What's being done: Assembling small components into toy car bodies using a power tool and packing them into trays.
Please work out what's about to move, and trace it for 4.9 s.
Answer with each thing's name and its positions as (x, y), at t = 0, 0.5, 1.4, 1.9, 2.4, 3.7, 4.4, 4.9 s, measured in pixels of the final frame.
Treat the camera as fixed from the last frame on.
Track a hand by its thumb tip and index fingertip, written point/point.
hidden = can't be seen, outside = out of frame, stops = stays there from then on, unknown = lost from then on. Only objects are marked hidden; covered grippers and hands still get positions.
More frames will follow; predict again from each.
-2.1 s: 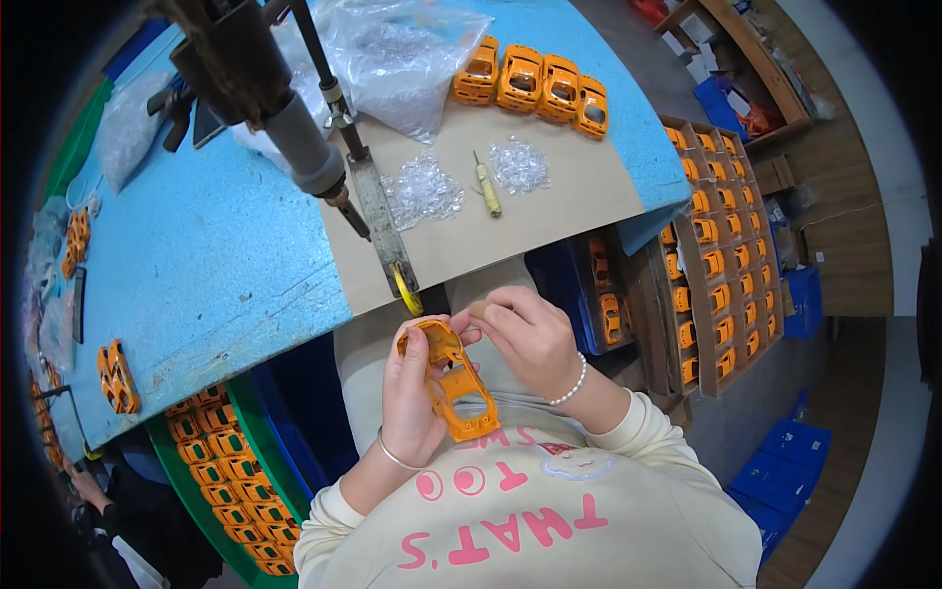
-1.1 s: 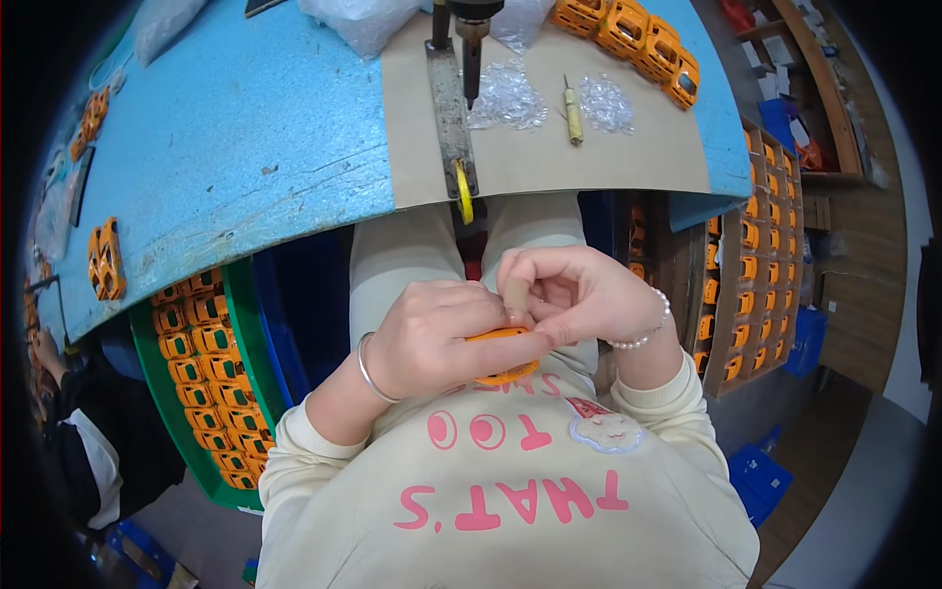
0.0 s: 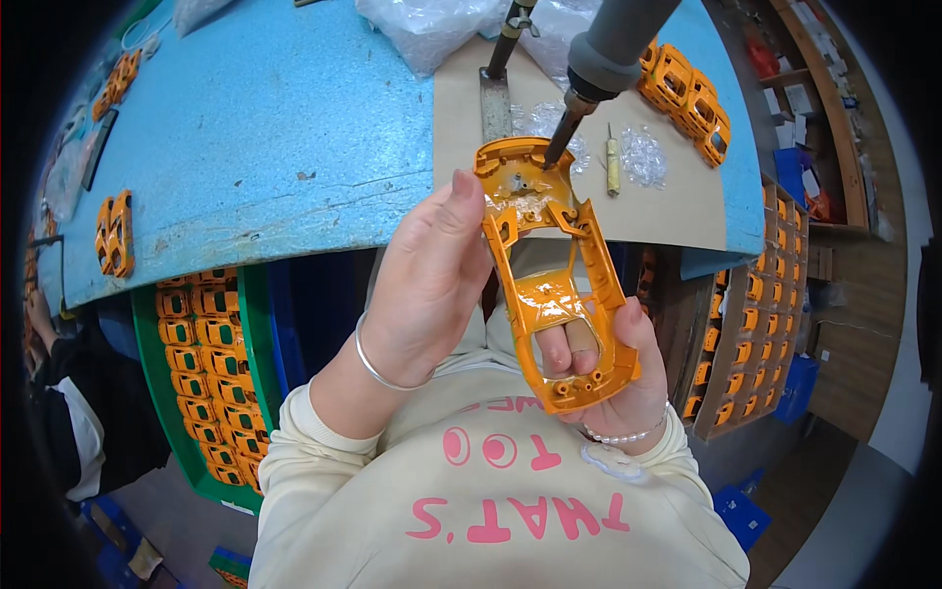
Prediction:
orange toy car body: (552, 274) (457, 299) (518, 304) (538, 349) (518, 346) (472, 299) (568, 276) (512, 248)
left hand: (458, 164)/(530, 160) (398, 247)/(466, 236) (463, 236)/(521, 228) (537, 386)/(533, 316) (514, 381)/(505, 346) (456, 251)/(474, 223) (522, 240)/(546, 151) (451, 214)/(449, 147)
right hand: (648, 289)/(580, 362) (557, 261)/(558, 250) (574, 234)/(570, 231) (577, 341)/(573, 323) (556, 367)/(552, 357) (518, 324)/(512, 333) (658, 309)/(574, 347) (599, 295)/(540, 328)

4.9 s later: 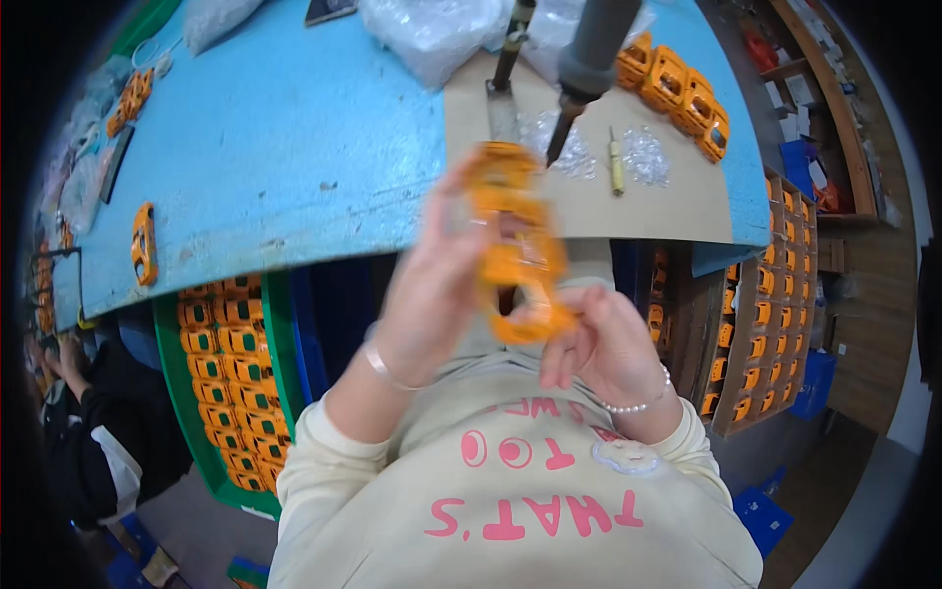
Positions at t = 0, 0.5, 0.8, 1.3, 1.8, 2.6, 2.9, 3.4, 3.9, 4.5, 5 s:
orange toy car body: (515, 243) (144, 236) (159, 232) stops
orange toy car body: (712, 133) (713, 129) (737, 204) (549, 333) (566, 324) (584, 347) (580, 347) (573, 394) (557, 370) (529, 253) (541, 260)
left hand: (461, 219)/(457, 159) (180, 217)/(164, 201) (440, 291)/(452, 260) (469, 278)/(510, 269) (503, 269)/(535, 275) (510, 280)/(545, 287) (517, 296)/(545, 292) (567, 395)/(570, 357) (561, 388)/(569, 372) (436, 170)/(510, 168) (461, 170)/(530, 165)
right hand: (602, 288)/(549, 323) (701, 154)/(715, 151) (732, 230)/(728, 244) (658, 207)/(662, 204) (665, 204)/(667, 198) (576, 302)/(581, 296) (588, 295)/(590, 288) (571, 374)/(571, 364) (570, 376)/(562, 359) (589, 270)/(557, 321) (631, 278)/(582, 347)

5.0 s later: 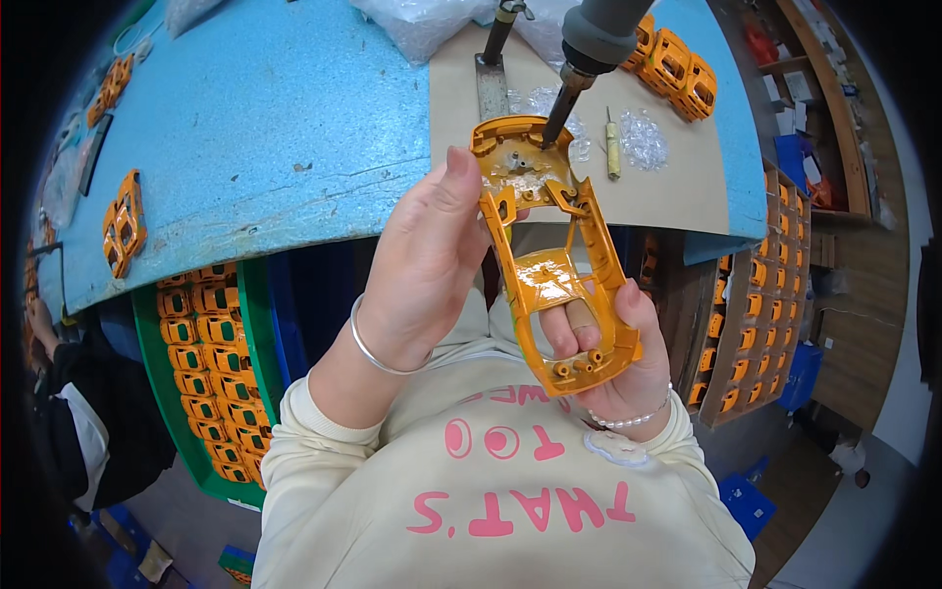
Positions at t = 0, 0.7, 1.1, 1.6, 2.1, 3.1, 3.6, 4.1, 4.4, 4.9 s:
orange toy car body: (552, 258) (455, 287) (488, 292) (513, 315) (543, 341) (531, 365) (525, 331) (527, 246) (577, 250) (577, 258)
left hand: (452, 143)/(529, 141) (391, 235)/(456, 217) (427, 229)/(497, 219) (465, 255)/(522, 250) (538, 388)/(537, 327) (521, 387)/(518, 342) (522, 355)/(531, 326) (476, 177)/(512, 155) (517, 205)/(541, 133) (513, 216)/(545, 133)
right hand: (636, 270)/(579, 342) (591, 168)/(600, 158) (595, 186)/(596, 184) (586, 254)/(577, 252) (563, 359)/(558, 344) (556, 366)/(556, 361) (553, 310)/(544, 300) (571, 275)/(529, 313) (661, 284)/(582, 336) (651, 289)/(579, 338)

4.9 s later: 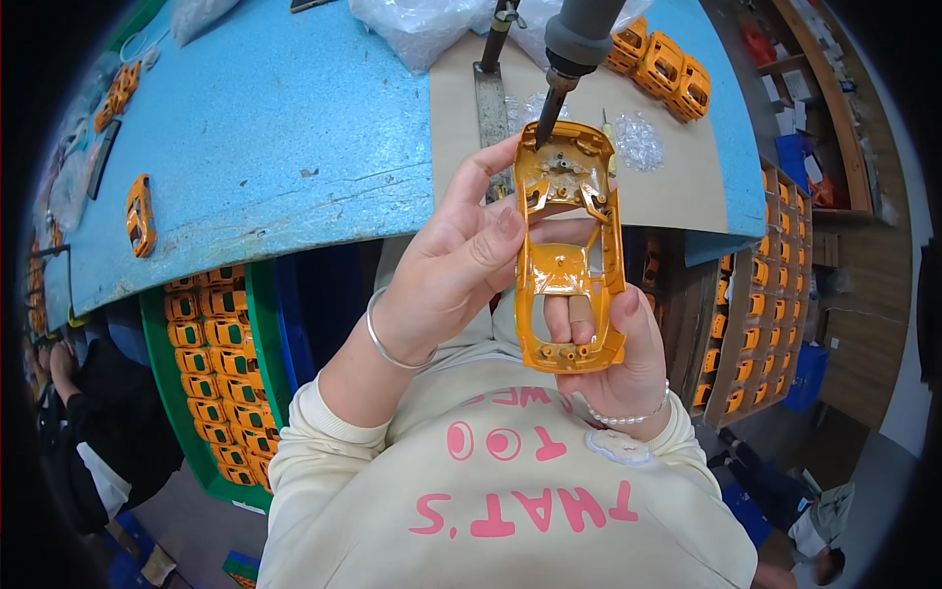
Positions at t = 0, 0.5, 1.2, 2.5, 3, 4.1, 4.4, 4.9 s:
orange toy car body: (568, 247) (275, 152) (159, 210) stops
orange toy car body: (687, 88) (687, 88) (735, 106) (538, 329) (525, 373) (511, 248) (549, 249) (546, 249)
left hand: (507, 211)/(538, 136) (279, 186)/(272, 139) (436, 304)/(463, 280) (512, 255)/(539, 262) (546, 387)/(537, 336) (422, 158)/(496, 159) (443, 143)/(524, 152) unknown
right hand: (643, 279)/(576, 330) (568, 280)/(540, 279) (710, 143)/(724, 138) (578, 277)/(583, 271) (574, 341)/(568, 334) (559, 271)/(532, 323) (632, 254)/(576, 331) (630, 254)/(575, 333)

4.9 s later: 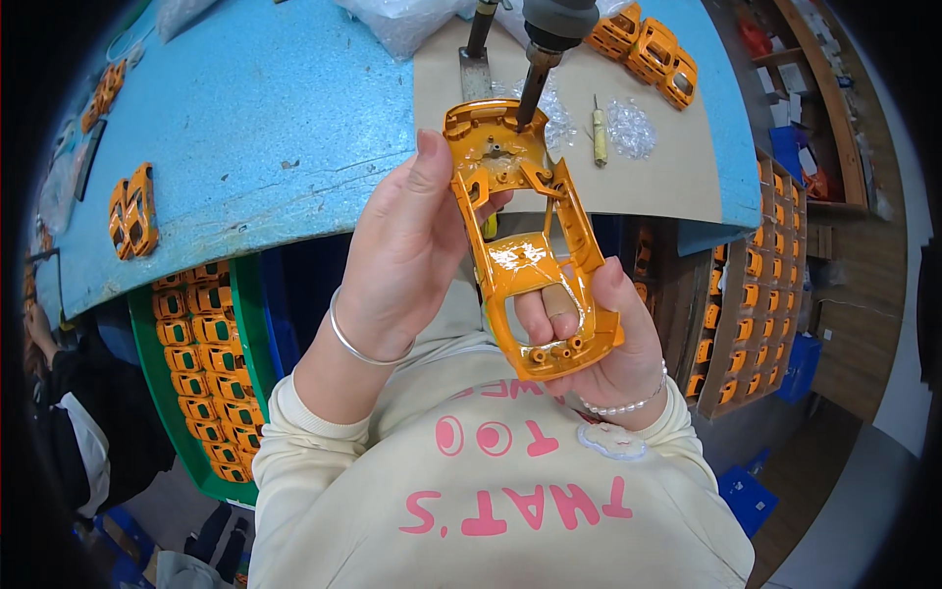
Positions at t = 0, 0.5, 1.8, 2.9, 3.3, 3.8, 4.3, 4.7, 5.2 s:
orange toy car body: (143, 209) (143, 209) (143, 209) (143, 209) (143, 209) (143, 209) (143, 209) (83, 237) (84, 252)
orange toy car body: (530, 240) (465, 262) (515, 297) (475, 252) (561, 231) (557, 233) (178, 172) (98, 231) (98, 246)
orange toy car body: (679, 78) (679, 78) (679, 78) (679, 78) (679, 78) (679, 78) (679, 78) (679, 78) (727, 131)
right hand: (622, 245)/(563, 329) (523, 269)/(512, 299) (574, 262)/(576, 247) (509, 287)/(497, 309) (651, 262)/(570, 312) (632, 262)/(560, 301) (498, 309)/(477, 323) (658, 167)/(652, 160) (717, 164)/(710, 158)

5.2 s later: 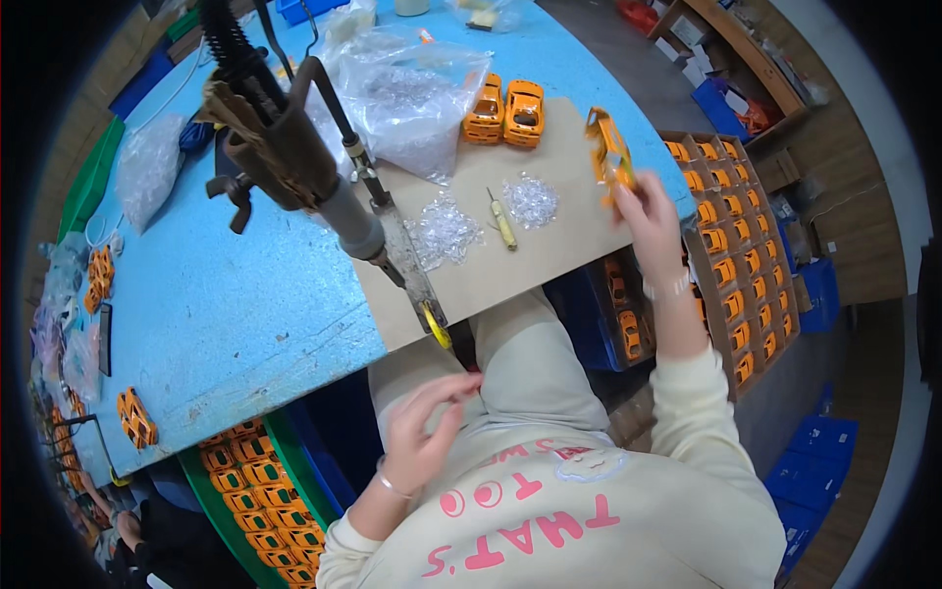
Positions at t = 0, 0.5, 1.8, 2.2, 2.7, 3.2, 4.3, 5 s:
orange toy car body: (609, 158) (462, 401) (472, 397) (472, 397) (479, 401) (476, 439) (429, 355) (436, 365)
left hand: (454, 404)/(464, 379) (401, 376)/(440, 357) (434, 353)/(461, 345) (434, 355)/(461, 346) (445, 353)/(473, 346) (514, 443)/(487, 411) (355, 310)/(402, 287) (347, 316)/(405, 290)
right hand: (615, 192)/(610, 189) (562, 249)/(570, 242) (557, 216)/(556, 208) (543, 255)/(542, 250) (509, 346)/(507, 341) (518, 407)/(507, 397) (482, 349)/(472, 394) (505, 339)/(491, 408)

